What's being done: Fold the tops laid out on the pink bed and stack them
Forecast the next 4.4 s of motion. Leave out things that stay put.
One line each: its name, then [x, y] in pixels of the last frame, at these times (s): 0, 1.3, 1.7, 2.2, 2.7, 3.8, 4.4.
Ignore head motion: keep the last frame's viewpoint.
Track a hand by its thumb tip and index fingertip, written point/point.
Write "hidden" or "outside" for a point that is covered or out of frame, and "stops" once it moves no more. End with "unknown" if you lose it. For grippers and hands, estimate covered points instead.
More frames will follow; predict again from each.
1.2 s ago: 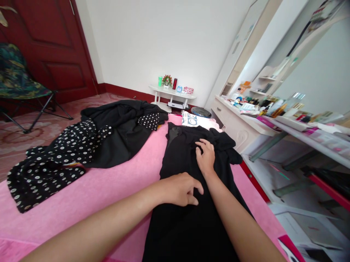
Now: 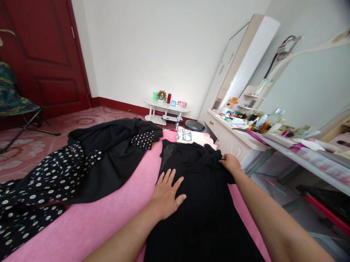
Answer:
plain black long-sleeved top: [197, 195] [198, 200] [199, 203] [194, 222] [193, 224] [191, 207] [189, 200]
left hand: [186, 195]/[184, 177] [186, 195]/[183, 178] [186, 195]/[185, 180] [169, 175]/[173, 170] [170, 177]/[173, 171] [175, 182]/[176, 170] [174, 156]/[175, 153]
right hand: [221, 160]/[222, 159] [234, 161]/[231, 166] [229, 159]/[229, 159] [193, 242]/[183, 206] [212, 236]/[205, 219] [199, 178]/[197, 174] [202, 178]/[200, 181]

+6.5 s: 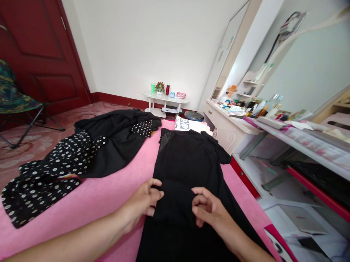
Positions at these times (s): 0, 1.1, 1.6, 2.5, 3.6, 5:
plain black long-sleeved top: [186, 188] [197, 181] [189, 188] [185, 184] [184, 185] [179, 184]
left hand: [166, 189]/[162, 185] [192, 184]/[193, 169] [183, 180]/[191, 178] [170, 142]/[168, 145] [148, 142]/[147, 142] [149, 133]/[153, 135]
right hand: [194, 204]/[192, 192] [227, 146]/[226, 147] [208, 122]/[207, 111] [228, 213]/[224, 196] [229, 216]/[224, 198] [203, 229]/[197, 227]

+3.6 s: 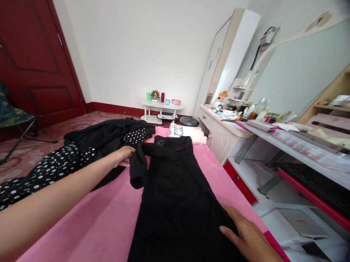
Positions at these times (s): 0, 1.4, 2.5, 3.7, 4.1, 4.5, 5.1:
plain black long-sleeved top: [176, 195] [169, 195] [172, 189] [164, 198] [166, 193] [164, 195] [162, 197]
left hand: [139, 151]/[138, 151] [139, 142]/[144, 144] [164, 162]/[165, 154] [136, 156]/[133, 146] [131, 160]/[125, 157] [112, 143]/[112, 142] [135, 149]/[134, 143]
right hand: [222, 226]/[217, 206] [190, 243]/[186, 241] [172, 145]/[175, 141] [174, 158]/[174, 154] stops

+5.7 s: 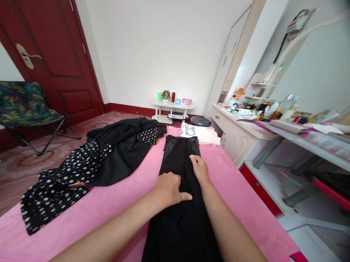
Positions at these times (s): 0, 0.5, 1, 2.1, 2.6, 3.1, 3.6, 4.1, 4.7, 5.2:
plain black long-sleeved top: [185, 189] [185, 189] [183, 169] [177, 212] [184, 201] [184, 202] [183, 200] [181, 204] [179, 210] [184, 211]
left hand: [190, 193]/[179, 184] [179, 187]/[178, 189] [199, 183]/[200, 186] [186, 186]/[194, 187] [173, 163]/[181, 165] [189, 185]/[185, 178] [179, 169]/[176, 172] [186, 173]/[181, 155] [188, 176]/[190, 154] [185, 236]/[194, 188]
right hand: [192, 154]/[189, 156] [189, 152]/[188, 149] [192, 143]/[191, 141] [198, 232]/[179, 235] [193, 178]/[194, 178] [195, 189]/[198, 186] [203, 185]/[205, 188] [199, 178]/[202, 176] [210, 190]/[205, 178] [207, 239]/[201, 208]

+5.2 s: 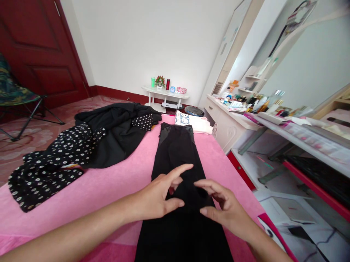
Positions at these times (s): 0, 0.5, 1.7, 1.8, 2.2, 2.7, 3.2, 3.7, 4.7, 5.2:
plain black long-sleeved top: [182, 186] [183, 185] [177, 182] [180, 173] [177, 162] [178, 166] [175, 160] [176, 163] [175, 159] [176, 162]
left hand: [183, 204]/[191, 166] [180, 193]/[182, 186] [161, 170]/[170, 175] [163, 152]/[168, 157] [159, 143]/[158, 145] [177, 150]/[178, 140] [186, 168]/[188, 152] [179, 145]/[175, 139] [164, 137]/[167, 133] [174, 142]/[171, 138]
right hand: [200, 205]/[195, 183] [202, 197]/[198, 182] unknown

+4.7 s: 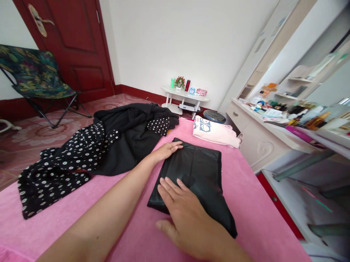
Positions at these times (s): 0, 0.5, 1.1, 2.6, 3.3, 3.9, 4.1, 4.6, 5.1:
plain black long-sleeved top: [194, 182] [192, 183] [195, 178] [190, 161] [195, 160] [192, 155] [189, 155] [189, 155] [205, 135]
left hand: [181, 148]/[184, 143] [192, 157]/[189, 149] [186, 138]/[175, 122] [175, 151]/[165, 151] [189, 156]/[196, 146] [185, 158]/[190, 150] [183, 157]/[190, 146] [189, 138]/[193, 132] [167, 145]/[170, 141]
right hand: [155, 224]/[155, 185] [200, 161]/[199, 152] [229, 148]/[232, 142] [207, 162]/[214, 153] [195, 171]/[199, 155] [198, 172]/[201, 143] [193, 167]/[188, 140] [193, 158]/[193, 145] [212, 144]/[221, 132]

